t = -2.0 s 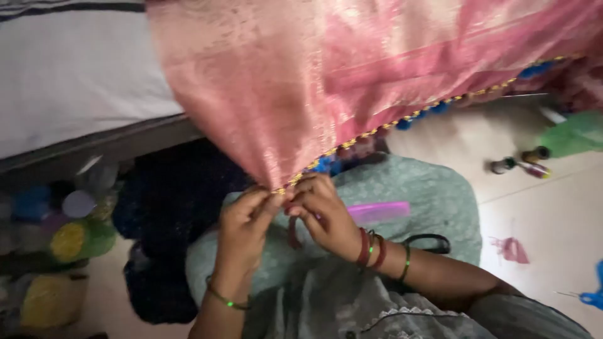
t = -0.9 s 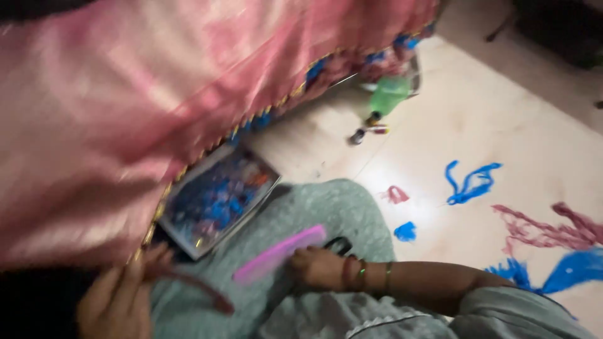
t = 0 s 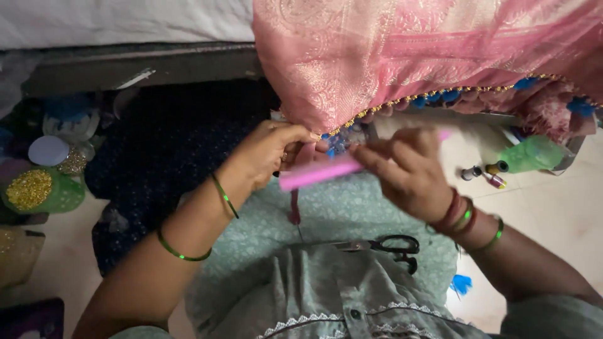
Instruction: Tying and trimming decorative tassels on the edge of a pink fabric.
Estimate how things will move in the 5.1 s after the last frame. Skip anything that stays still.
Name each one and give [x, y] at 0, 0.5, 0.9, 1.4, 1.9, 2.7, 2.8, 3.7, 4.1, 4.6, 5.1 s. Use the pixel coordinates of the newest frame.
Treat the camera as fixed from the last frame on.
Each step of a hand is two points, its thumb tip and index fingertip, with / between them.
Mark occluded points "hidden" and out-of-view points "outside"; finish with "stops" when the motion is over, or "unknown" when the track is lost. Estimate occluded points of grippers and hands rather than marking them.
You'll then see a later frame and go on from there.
pink plastic comb: [356, 164] [358, 156] [372, 191] [363, 236] stops
pink thread bundle with needle: [295, 193] [298, 192] [295, 196] [307, 199] [324, 197] [324, 182] [332, 179] [329, 181] [323, 187] [305, 196] [308, 195]
pink fabric with beaded tassel edge: [405, 45] [408, 49] [412, 50] [420, 48] [421, 45] [420, 50] [424, 48] [433, 48] [425, 49] [400, 41] [406, 46]
left hand: [308, 135]/[321, 147] [310, 140]/[319, 149] [314, 153]/[319, 158] [313, 171]/[314, 165] [334, 157]/[340, 158] [324, 144]/[325, 145] [325, 144]/[324, 145] [330, 150]/[328, 151] [313, 151]/[320, 153] [315, 141]/[323, 144] [312, 141]/[322, 142]
right hand: [370, 172]/[350, 154] [374, 156]/[358, 142] [391, 191]/[373, 181] [321, 152]/[310, 155] [331, 170]/[321, 177] outside outside outside [333, 202]/[326, 191] [344, 178]/[343, 176] [383, 172]/[377, 167]

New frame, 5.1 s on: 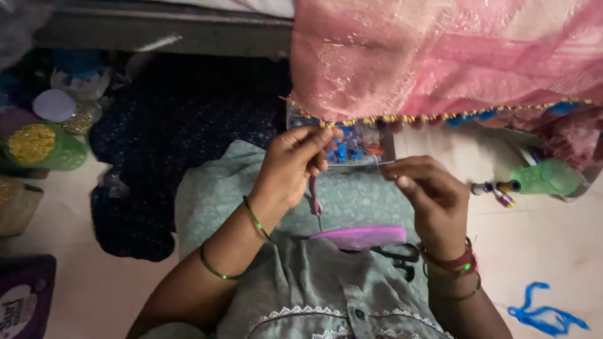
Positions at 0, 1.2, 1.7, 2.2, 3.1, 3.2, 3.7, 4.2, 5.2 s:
pink thread bundle with needle: [314, 191] [324, 195] [321, 197] [325, 187] [313, 189] [314, 180] [298, 180] [287, 212] hidden
pink fabric with beaded tassel edge: [443, 49] [460, 43] [456, 46] [451, 59] [459, 48] [457, 47] [466, 55] [466, 48] [466, 48]
thin metallic tying thread: [379, 167] hidden [327, 169] [335, 177] [324, 156] [323, 154] [326, 133] hidden hidden
left hand: [327, 136]/[337, 138] [343, 146]/[353, 150] [340, 143]/[350, 147] [340, 137]/[352, 143] [331, 137]/[340, 140] [334, 143]/[332, 149] [332, 139]/[337, 141] [324, 137]/[325, 130] [317, 139]/[320, 133]
right hand: [398, 180]/[393, 174] [364, 193]/[355, 185] [357, 210]/[353, 166] [445, 289]/[438, 269] [361, 168]/[354, 160] [366, 156]/[351, 146] [350, 150]/[346, 144] [303, 142]/[290, 136] [353, 154]/[338, 146]

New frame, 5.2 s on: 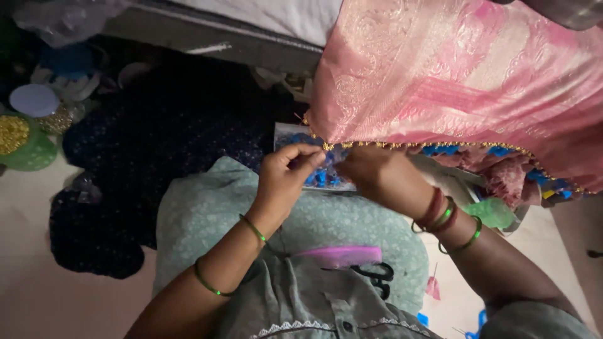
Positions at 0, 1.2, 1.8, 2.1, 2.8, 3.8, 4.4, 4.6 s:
pink thread bundle with needle: hidden [318, 164] [325, 161] [329, 159] [302, 190] [293, 204] [320, 163] [320, 163]
left hand: [320, 157]/[323, 152] [324, 164]/[323, 158] [328, 160]/[329, 157] [323, 160]/[319, 153] [321, 159]/[315, 155] [317, 156]/[312, 153] [321, 172]/[319, 169] [321, 173]/[318, 169]
right hand: [355, 172]/[343, 164] [352, 175]/[337, 164] [347, 148]/[345, 143] [338, 155]/[335, 156] [336, 155]/[335, 159] [329, 160]/[330, 158] [350, 164]/[349, 154] [352, 164]/[352, 157]

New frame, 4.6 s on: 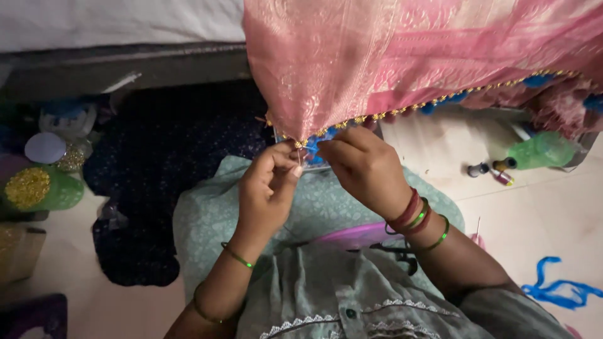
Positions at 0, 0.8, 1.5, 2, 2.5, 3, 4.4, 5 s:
pink thread bundle with needle: [296, 158] hidden hidden hidden [295, 192] stops
thin metallic tying thread: [300, 157] [306, 165] [312, 173] [308, 160] [308, 157] [299, 152] hidden [318, 160]
left hand: [299, 169]/[295, 165] [300, 162]/[296, 162] [306, 167]/[306, 167] [314, 176]/[310, 168] [288, 164]/[295, 147] [286, 150]/[280, 152] [291, 166]/[282, 166] [318, 171]/[312, 162]
right hand: [326, 153]/[323, 147] [311, 162]/[297, 145] [315, 174]/[313, 157] [325, 151]/[333, 143] [324, 167]/[325, 160] [332, 163]/[310, 155] [307, 167]/[295, 153] [325, 165]/[324, 160]

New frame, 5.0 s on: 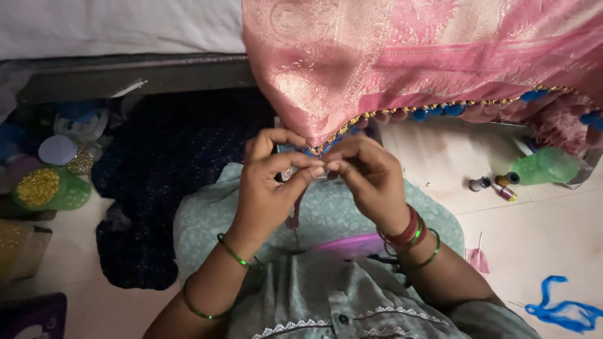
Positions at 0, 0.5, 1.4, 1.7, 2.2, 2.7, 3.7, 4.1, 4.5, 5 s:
black-handled scissors: [386, 260] [386, 260] [386, 260] [410, 272] [417, 274] [478, 282] [371, 199] [403, 183] [387, 162] [341, 144]
pink thread bundle with needle: [298, 202] [298, 202] [298, 202] [305, 179] [304, 185] [301, 180] [301, 180] [301, 168] stops
pink fabric with beaded tassel edge: [405, 57] [405, 61] [427, 53] [427, 53] [427, 53] [427, 53] [427, 53] [424, 32] [426, 61] [426, 61]
thin metallic tying thread: [321, 163] [317, 164] hidden hidden hidden hidden [301, 140] hidden hidden hidden
left hand: [321, 173]/[315, 164] [297, 160]/[302, 157] [307, 158]/[303, 157] [314, 126]/[311, 123] [322, 136]/[318, 134] [317, 147]/[313, 145] [292, 146]/[292, 146] [309, 117]/[314, 113] [311, 124]/[317, 124] [307, 127]/[310, 127]
right hand: [328, 168]/[328, 164] [336, 160]/[340, 153] [406, 267]/[400, 255] [438, 309]/[420, 283] [423, 299]/[407, 277] [499, 308]/[490, 291] [390, 231]/[399, 226] [420, 217]/[430, 210] [412, 201]/[429, 180] [375, 175]/[396, 149]

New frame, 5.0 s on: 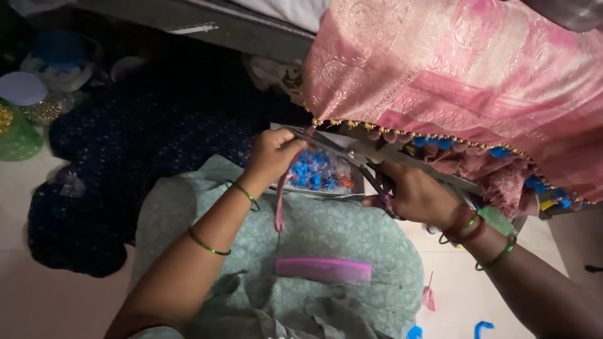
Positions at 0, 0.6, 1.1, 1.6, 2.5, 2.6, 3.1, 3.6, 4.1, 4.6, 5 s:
black-handled scissors: [359, 161] [375, 215] [373, 256] [393, 258] [393, 258] [393, 258] [393, 258] hidden hidden hidden hidden
pink thread bundle with needle: [280, 186] [267, 195] [265, 196] [256, 202] [363, 191] [383, 193] [387, 202] [299, 208] [299, 203] [292, 206] [298, 201]
pink fabric with beaded tassel edge: [452, 85] [452, 85] [452, 85] [452, 85] [452, 85] [452, 85] [431, 116] [433, 117] [439, 117] stops
left hand: [304, 142]/[305, 143] [275, 143]/[279, 145] [273, 149]/[278, 149] [265, 153]/[269, 154] [324, 192]/[329, 189] [304, 193]/[308, 191] [301, 133]/[304, 132] [300, 140]/[300, 143] [306, 164]/[303, 159] [302, 175]/[302, 172] [308, 181]/[308, 176]
right hand: [364, 202]/[386, 181] [389, 248]/[401, 238] [379, 281]/[375, 274] [284, 260]/[284, 245] [465, 176]/[462, 168] [528, 183]/[524, 182] [433, 182]/[435, 175] [328, 207]/[325, 201] [333, 197]/[332, 190] [322, 188]/[322, 180] [322, 187]/[319, 176]

